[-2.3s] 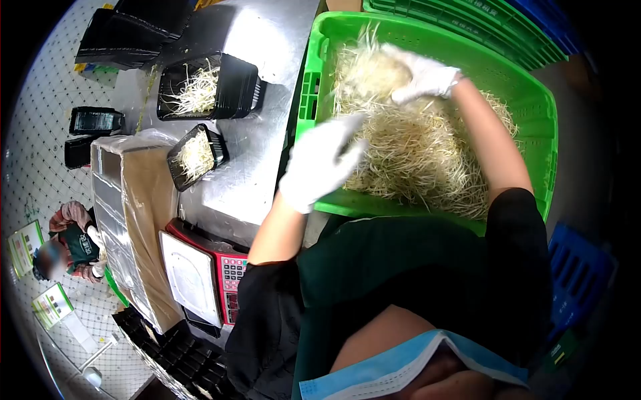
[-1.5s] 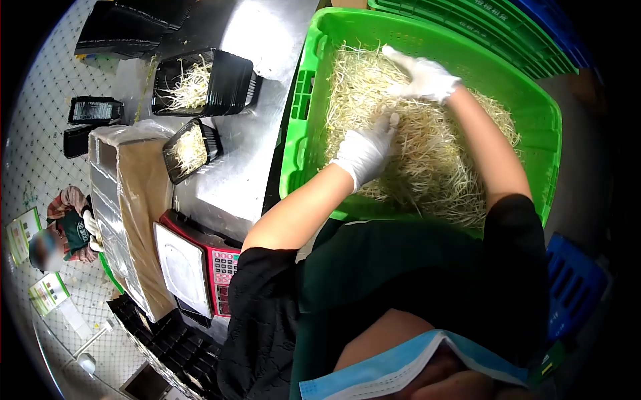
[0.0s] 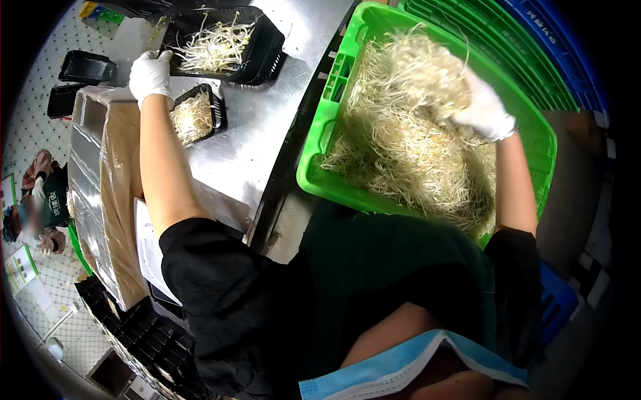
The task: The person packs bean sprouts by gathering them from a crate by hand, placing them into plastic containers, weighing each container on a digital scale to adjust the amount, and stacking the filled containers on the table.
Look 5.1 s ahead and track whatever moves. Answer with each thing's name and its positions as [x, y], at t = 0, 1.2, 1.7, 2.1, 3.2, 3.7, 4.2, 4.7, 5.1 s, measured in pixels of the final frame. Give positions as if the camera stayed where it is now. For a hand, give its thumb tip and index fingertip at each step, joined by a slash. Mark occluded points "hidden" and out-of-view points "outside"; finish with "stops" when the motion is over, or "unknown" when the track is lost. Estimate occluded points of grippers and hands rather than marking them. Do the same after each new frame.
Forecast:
black plastic tray: [212, 44] [228, 162] [245, 169] [245, 169] [245, 169] [245, 169] [219, 177] [330, 117] [454, 136]
large handful of bean sprouts: [426, 72] [417, 100] [433, 108] [449, 82] [429, 100] [416, 90] [481, 87] [464, 135] [470, 125]
left hand: [169, 51]/[156, 54] [203, 195]/[203, 189] [401, 138]/[421, 72] [420, 101]/[419, 62] [385, 109]/[394, 79] [238, 161]/[201, 147] [197, 213]/[194, 207] [271, 134]/[280, 114] [435, 159]/[418, 94]
right hand: [442, 109]/[444, 57] [426, 118]/[425, 84] [441, 138]/[432, 88] [464, 109]/[456, 73] [431, 89]/[439, 68] [416, 110]/[424, 66] [481, 121]/[488, 68] [459, 150]/[468, 95] [464, 106]/[457, 74]

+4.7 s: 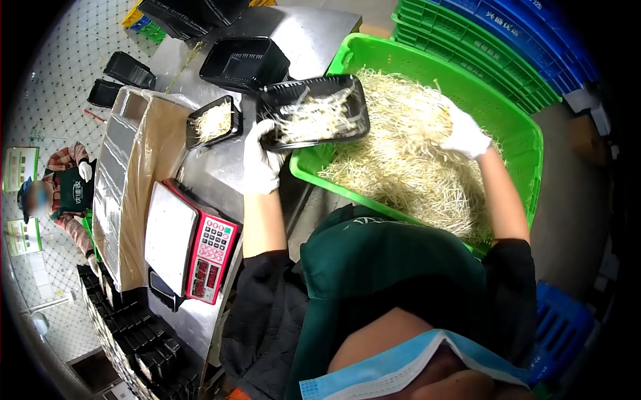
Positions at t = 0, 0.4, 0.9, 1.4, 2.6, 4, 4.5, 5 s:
black plastic tray: [314, 111] [400, 105] [161, 224] [151, 253] [150, 255] [146, 252] [147, 253] [162, 238]
large handful of bean sprouts: [429, 122] [408, 93] [156, 231] [145, 254] [148, 255] [146, 251] [148, 253] [160, 235]
left hand: [270, 120]/[278, 110] [387, 125]/[367, 79] [165, 240]/[150, 226] [150, 251]/[129, 248] [154, 250]/[147, 244] [147, 269]/[125, 265] [166, 250]/[146, 242] [167, 247]/[148, 234]
right hand: [431, 140]/[431, 92] [412, 88]/[394, 61] [172, 230]/[148, 209] [163, 255]/[150, 245] [161, 238]/[145, 228] [164, 153]/[157, 153] [155, 250]/[145, 238] [179, 211]/[163, 195]

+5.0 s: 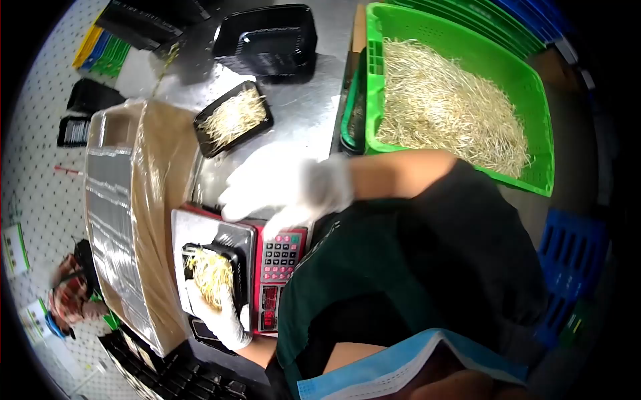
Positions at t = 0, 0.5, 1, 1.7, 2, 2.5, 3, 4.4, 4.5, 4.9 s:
black plastic tray: [213, 279] [215, 271] [215, 267] [213, 269] [214, 269] [202, 299] [203, 287] [203, 293] [200, 292] [204, 284]
large handful of bean sprouts: [210, 276] [210, 270] [210, 267] [209, 268] [210, 268] [200, 300] hidden hidden hidden hidden
small handful of bean sprouts: hidden [412, 56] [412, 58] [425, 67] [437, 46] [163, 191] [201, 267] [202, 277] hidden hidden
left hand: [224, 288]/[190, 281] [216, 279]/[186, 271] [216, 278]/[186, 269] [218, 277]/[187, 272] [221, 278]/[187, 275] [201, 308]/[168, 312] [214, 285]/[194, 281] [218, 278]/[198, 274] [211, 277]/[199, 274] [231, 282]/[191, 280]
right hand: [267, 229]/[235, 213] [407, 56]/[408, 46] [411, 63]/[407, 47] [420, 76]/[412, 55] [445, 54]/[436, 40] [172, 201]/[143, 178] [219, 276]/[183, 270] [201, 286]/[176, 270] [203, 300]/[191, 288] [125, 229]/[121, 211]

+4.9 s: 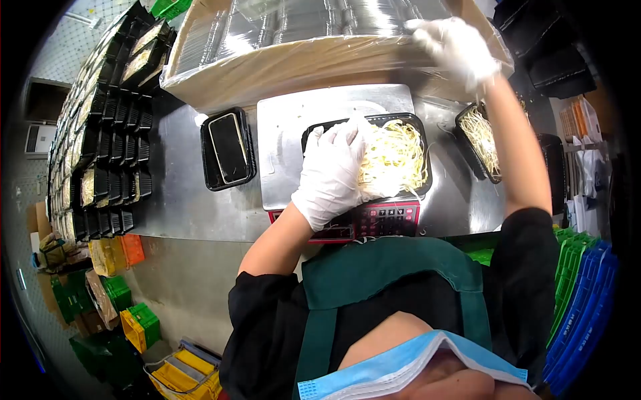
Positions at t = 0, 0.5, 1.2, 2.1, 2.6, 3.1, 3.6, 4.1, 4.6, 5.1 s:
black plastic tray: [367, 157] [368, 160] [364, 177] [358, 159] [366, 164] [356, 157] [352, 168] [255, 176] [134, 223] hidden
clear plastic lid: hidden [462, 52] [371, 172] [358, 159] [366, 163] [356, 156] [351, 167] [254, 174] [134, 223] hidden
left hand: [377, 193]/[362, 134] [363, 190]/[328, 128] [316, 156]/[315, 139] [317, 134]/[306, 110] [341, 143]/[324, 106] [362, 210]/[374, 201] [352, 238]/[355, 239] [240, 218]/[248, 199] [142, 229]/[147, 224] [148, 229]/[148, 219]
right hand: [415, 38]/[424, 30] outside [446, 127]/[439, 106] [385, 133]/[393, 95] [343, 127]/[350, 88] [315, 120]/[323, 88] [532, 189]/[530, 171] [462, 183]/[456, 165] [451, 206]/[452, 187] [446, 238]/[452, 222]

